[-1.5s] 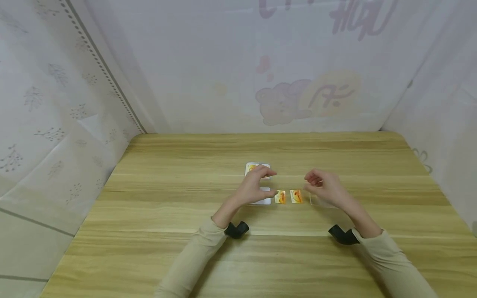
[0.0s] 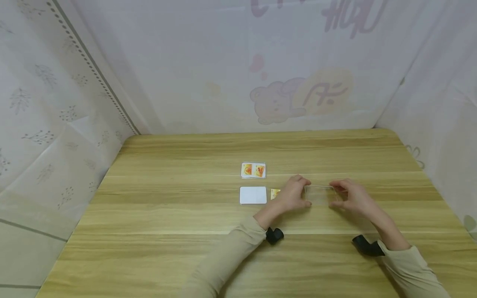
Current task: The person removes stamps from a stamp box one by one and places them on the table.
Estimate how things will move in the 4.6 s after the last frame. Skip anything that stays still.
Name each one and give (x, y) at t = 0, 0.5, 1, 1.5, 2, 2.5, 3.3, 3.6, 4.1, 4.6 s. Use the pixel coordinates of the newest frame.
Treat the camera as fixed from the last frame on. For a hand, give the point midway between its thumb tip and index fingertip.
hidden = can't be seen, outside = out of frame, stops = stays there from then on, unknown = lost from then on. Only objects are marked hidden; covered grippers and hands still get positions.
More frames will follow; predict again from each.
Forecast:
clear plastic box lid: (320, 195) (320, 194) (321, 194) (322, 194) (323, 187) (318, 187) (300, 183) (294, 182) (285, 182) (277, 181)
left hand: (306, 194) (306, 194) (306, 194) (308, 191) (306, 187) (301, 185) (284, 183) (278, 182) (269, 183) (260, 182)
right hand: (326, 195) (326, 197) (327, 198) (327, 196) (330, 189) (326, 189) (309, 185) (302, 183) (293, 184) (284, 182)

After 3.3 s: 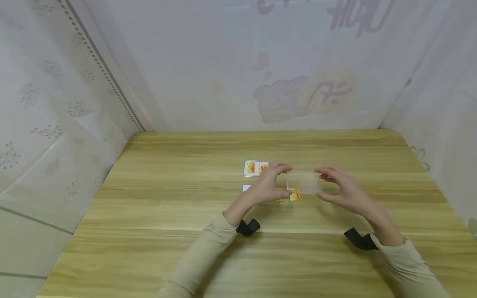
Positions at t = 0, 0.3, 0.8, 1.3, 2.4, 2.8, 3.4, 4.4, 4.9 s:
clear plastic box lid: (303, 182) (297, 181) (288, 181) (280, 180) (261, 184) (258, 186) (256, 190) stops
left hand: (287, 181) (281, 181) (272, 181) (263, 181) (245, 185) (241, 187) (240, 190) (239, 193) (238, 194)
right hand: (312, 184) (305, 182) (296, 183) (287, 181) (268, 184) (263, 186) (260, 190) (258, 192) (257, 195)

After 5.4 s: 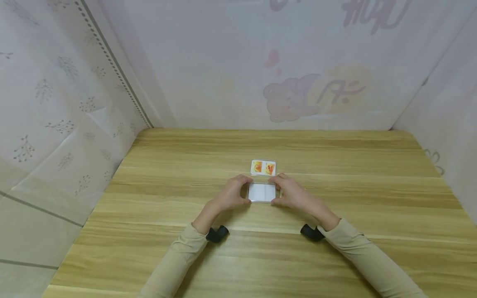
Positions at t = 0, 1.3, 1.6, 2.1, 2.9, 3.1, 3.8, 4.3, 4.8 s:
clear plastic box lid: (263, 167) (263, 167) (263, 167) (263, 167) (264, 167) (264, 167) (264, 168) (267, 165) (277, 165)
left hand: (246, 193) (246, 186) (244, 171) (249, 167) stops
right hand: (264, 194) (265, 186) (267, 175) (266, 168) (264, 169) (264, 169) (265, 168) (270, 167) (280, 166)

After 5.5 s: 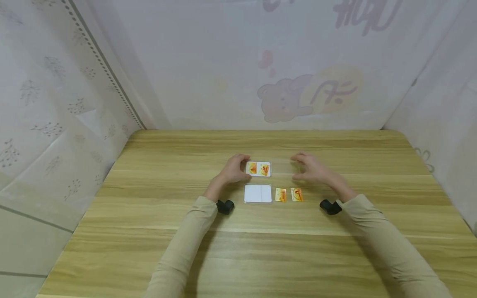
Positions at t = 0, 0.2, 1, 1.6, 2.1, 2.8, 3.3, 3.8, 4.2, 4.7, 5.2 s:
clear plastic box lid: (284, 166) (288, 166) (303, 167) (314, 169) (321, 171) stops
right hand: (287, 169) (290, 169) (306, 169) (316, 170) (325, 173) (327, 175) (326, 175) (326, 174) (321, 168) (307, 165) (290, 163)

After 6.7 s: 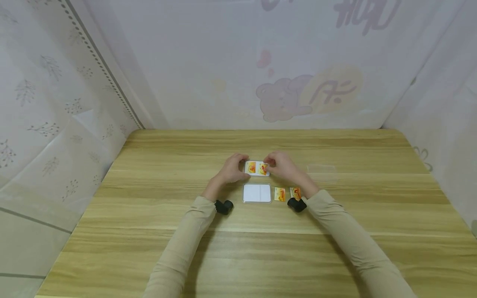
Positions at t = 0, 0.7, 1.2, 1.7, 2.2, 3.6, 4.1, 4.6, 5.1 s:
yellow and orange stamp: (264, 169) (264, 169) (264, 168) (264, 169) (268, 166) (289, 166) (292, 168) stops
right hand: (259, 167) (259, 169) (260, 167) (261, 166) (265, 161) (285, 160) (289, 162) stops

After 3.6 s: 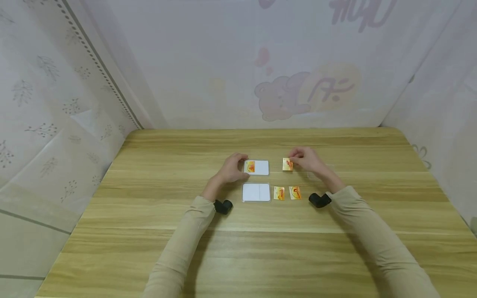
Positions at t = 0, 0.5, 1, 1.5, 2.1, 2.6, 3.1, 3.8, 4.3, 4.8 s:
right hand: (284, 159) (288, 161) (290, 163) (290, 163) (284, 160) (271, 160) (256, 160) (247, 163) stops

